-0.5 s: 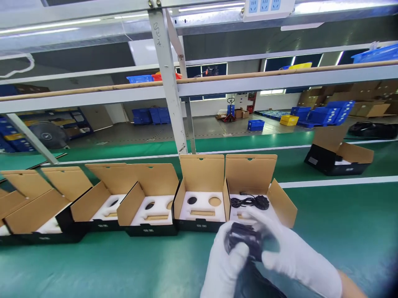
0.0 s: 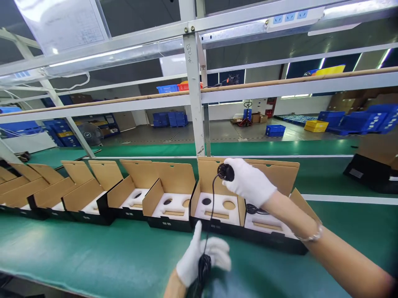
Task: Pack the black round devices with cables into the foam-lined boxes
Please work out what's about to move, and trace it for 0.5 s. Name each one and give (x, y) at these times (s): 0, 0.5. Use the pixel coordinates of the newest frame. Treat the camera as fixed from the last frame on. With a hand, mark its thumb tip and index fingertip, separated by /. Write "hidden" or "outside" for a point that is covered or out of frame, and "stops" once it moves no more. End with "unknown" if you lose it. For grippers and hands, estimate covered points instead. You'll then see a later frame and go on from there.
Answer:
black round device with cable: (226, 172) (235, 204)
left hand: (195, 223)/(225, 253) (177, 252)/(178, 249)
right hand: (223, 183)/(221, 170) (222, 201)/(225, 199)

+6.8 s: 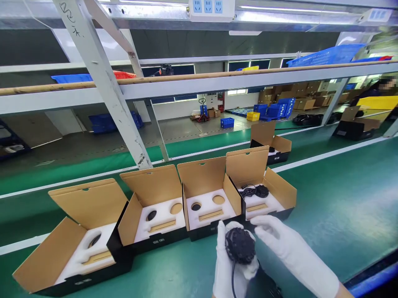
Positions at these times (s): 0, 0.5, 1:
black round device with cable: (240, 246) (247, 254) (259, 268)
left hand: (218, 223)/(235, 232) (226, 235)/(235, 229) (268, 296)/(233, 248)
right hand: (252, 229)/(249, 227) (247, 235)/(243, 228) (263, 252)/(246, 237)

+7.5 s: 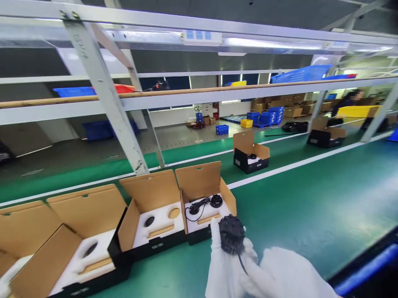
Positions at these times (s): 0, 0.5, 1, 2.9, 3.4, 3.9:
black round device with cable: (231, 233) (215, 243) (224, 248) hidden (208, 194) (205, 200)
left hand: (216, 221)/(245, 234) (193, 225)/(217, 228) (230, 268)/(205, 234) unknown
right hand: (249, 274)/(242, 268) (232, 234)/(233, 246) (229, 249)/(221, 228) unknown

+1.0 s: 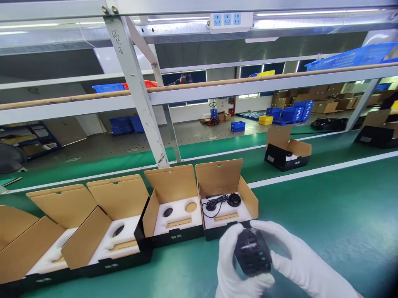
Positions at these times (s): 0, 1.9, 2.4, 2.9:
black round device with cable: (252, 252) hidden (234, 192) (225, 198)

